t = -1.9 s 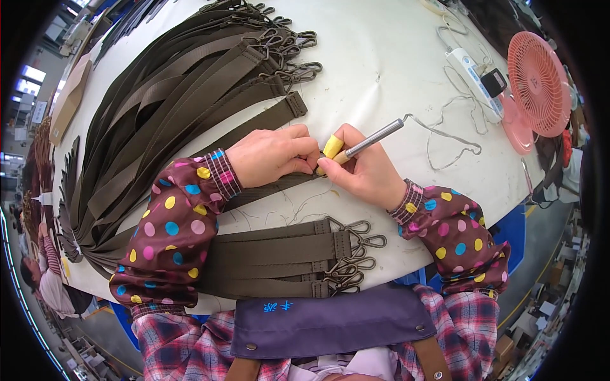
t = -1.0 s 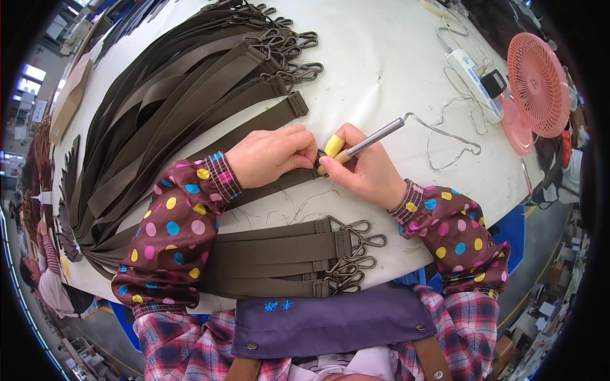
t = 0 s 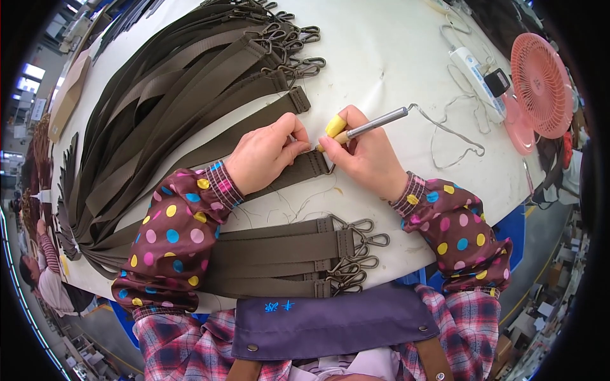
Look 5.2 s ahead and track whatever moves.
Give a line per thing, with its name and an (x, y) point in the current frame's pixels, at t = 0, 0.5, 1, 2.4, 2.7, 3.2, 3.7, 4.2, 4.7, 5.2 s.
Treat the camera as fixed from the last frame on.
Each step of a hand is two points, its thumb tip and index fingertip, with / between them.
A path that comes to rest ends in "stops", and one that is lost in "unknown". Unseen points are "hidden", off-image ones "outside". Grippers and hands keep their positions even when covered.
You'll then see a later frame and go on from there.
corded silver thread-burning pen: (368, 127) (369, 127) (371, 126) (377, 127) (385, 144) (365, 165) (381, 138) (370, 136) (367, 142) (365, 143)
olive webbing strap with metal snap hook: (284, 177) (284, 176) (284, 174) (290, 175) (296, 162) (293, 169) (293, 172) (295, 167) (295, 178) (295, 178)
left hand: (302, 146)/(297, 141) (304, 145)/(295, 141) (300, 147)/(293, 139) (303, 154)/(289, 142) (308, 170)/(292, 150) (293, 176)/(286, 163) (298, 184)/(302, 157) (300, 180)/(290, 157) (301, 171)/(291, 159) (303, 170)/(291, 158)
right hand: (323, 141)/(335, 132) (323, 140)/(337, 134) (322, 140)/(336, 134) (331, 137)/(341, 131) (343, 137)/(342, 129) (346, 159)/(341, 141) (332, 156)/(330, 153) (328, 154)/(334, 145) (325, 163)/(334, 151) (327, 162)/(333, 153)

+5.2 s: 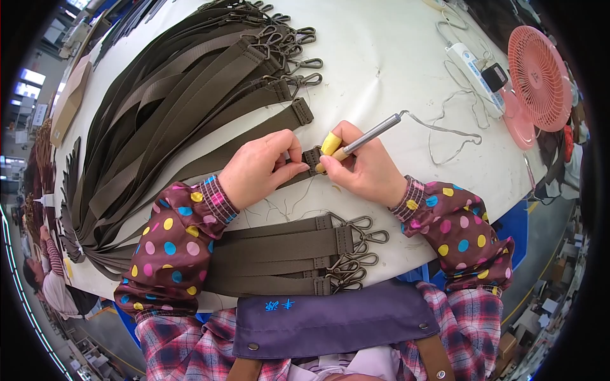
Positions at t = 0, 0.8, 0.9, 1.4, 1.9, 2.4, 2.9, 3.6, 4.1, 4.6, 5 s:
corded silver thread-burning pen: (362, 141) (368, 136) (367, 136) (366, 136) (368, 134) (365, 134) (365, 134) (375, 133) (373, 143) (372, 153) (371, 160)
left hand: (301, 170)/(290, 158) (310, 167)/(308, 161) (311, 166)/(308, 161) (312, 165)/(308, 159) (306, 156)/(300, 154) (308, 157)/(301, 156) (308, 156)/(302, 154) (313, 150)/(301, 150) (312, 146)/(299, 147) (311, 145)/(300, 147) (302, 170)/(287, 152)
right hand: (325, 161)/(330, 152) (326, 157)/(336, 145) (326, 157)/(336, 145) (326, 159)/(336, 147) (325, 150)/(335, 140) (323, 152)/(333, 142) (322, 151)/(333, 142) (331, 146)/(341, 141) unknown

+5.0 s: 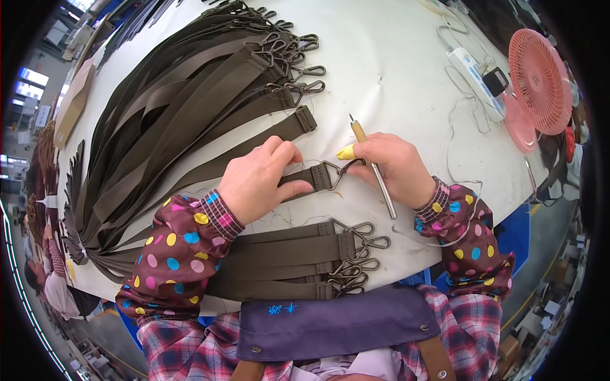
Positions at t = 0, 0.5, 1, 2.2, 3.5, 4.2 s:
corded silver thread-burning pen: (374, 167) (394, 221) (376, 149) (372, 133) (377, 153) (374, 153)
olive webbing strap with metal snap hook: (294, 179) (281, 244) stops
olive webbing strap with metal snap hook: (274, 132) (282, 130) (316, 168) (314, 170) (320, 180) (322, 178)
left hand: (306, 177)/(290, 159) (284, 134)/(278, 114) (299, 184)/(326, 169) (312, 171)/(303, 164) (320, 188)/(310, 182) (320, 188)/(309, 181)
right hand: (353, 167)/(352, 151) (375, 233)/(371, 217) (348, 153)/(350, 132) (331, 155)/(343, 152) (335, 174)/(347, 167) (333, 174)/(347, 165)

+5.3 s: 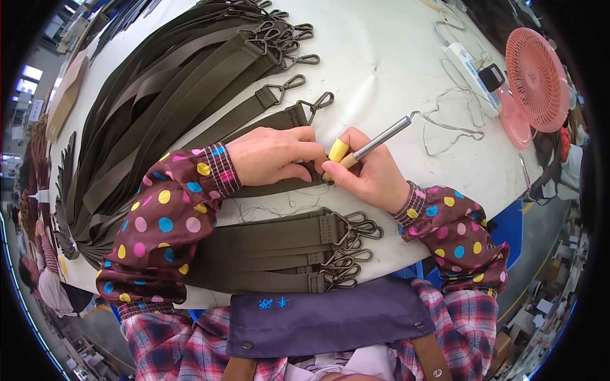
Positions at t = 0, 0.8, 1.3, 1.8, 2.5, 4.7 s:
corded silver thread-burning pen: (372, 146) (367, 147) (366, 146) (371, 133) stops
left hand: (308, 179)/(310, 168) (310, 177)/(317, 161) (311, 174)/(313, 160) (309, 154)/(303, 149) (307, 155)/(301, 147) (299, 150)/(294, 140)
right hand: (324, 168)/(337, 158) (322, 168)/(335, 158) (321, 168)/(335, 158) (324, 146)/(341, 139) (323, 148)/(340, 139) (320, 149)/(336, 141)

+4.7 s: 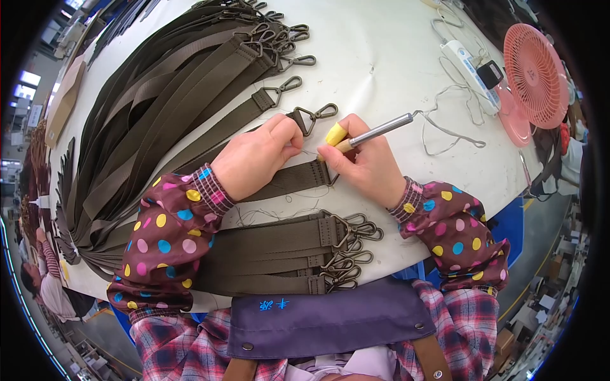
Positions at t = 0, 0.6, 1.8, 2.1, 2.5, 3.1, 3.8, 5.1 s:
corded silver thread-burning pen: (370, 134) (367, 171) (375, 167) (372, 167) (373, 167) (374, 163) (371, 140) (370, 141)
olive webbing strap with metal snap hook: (286, 180) (297, 180) (286, 172) (297, 161) (291, 172) (291, 171) (307, 165) (309, 164)
left hand: (298, 152)/(294, 142) (301, 178)/(286, 163) (286, 187)/(281, 156) (306, 167)/(294, 150) (286, 185)/(293, 150) (271, 167)/(280, 155) (301, 178)/(295, 171) (303, 177)/(296, 169)
right hand: (319, 151)/(335, 142) (347, 172)/(344, 155) (353, 162)/(352, 148) (351, 163)/(348, 148) (352, 164)/(350, 149) (356, 155)/(350, 144) (325, 164)/(337, 156) (327, 161)/(338, 153)

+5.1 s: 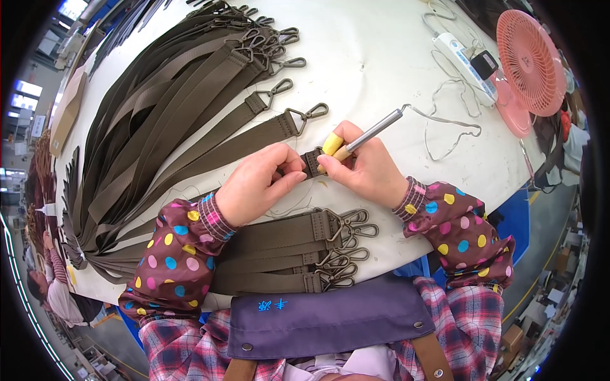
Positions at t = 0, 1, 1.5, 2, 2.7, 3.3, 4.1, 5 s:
corded silver thread-burning pen: (364, 138) (364, 124) (363, 124) (365, 124) (366, 135) (364, 136) (362, 128) (362, 161)
olive webbing strap with metal snap hook: (305, 164) (296, 174) (294, 175) (293, 176) (288, 181) (288, 180) (288, 176) (291, 167)
left hand: (300, 177)/(292, 169) (301, 140)/(295, 142) unknown
right hand: (322, 161)/(333, 152) (320, 141)/(334, 134) (319, 141)/(335, 133) (322, 141)/(334, 134) (323, 157)/(337, 149) (322, 158)/(335, 149) (316, 146)/(333, 137) (340, 150)/(340, 138)

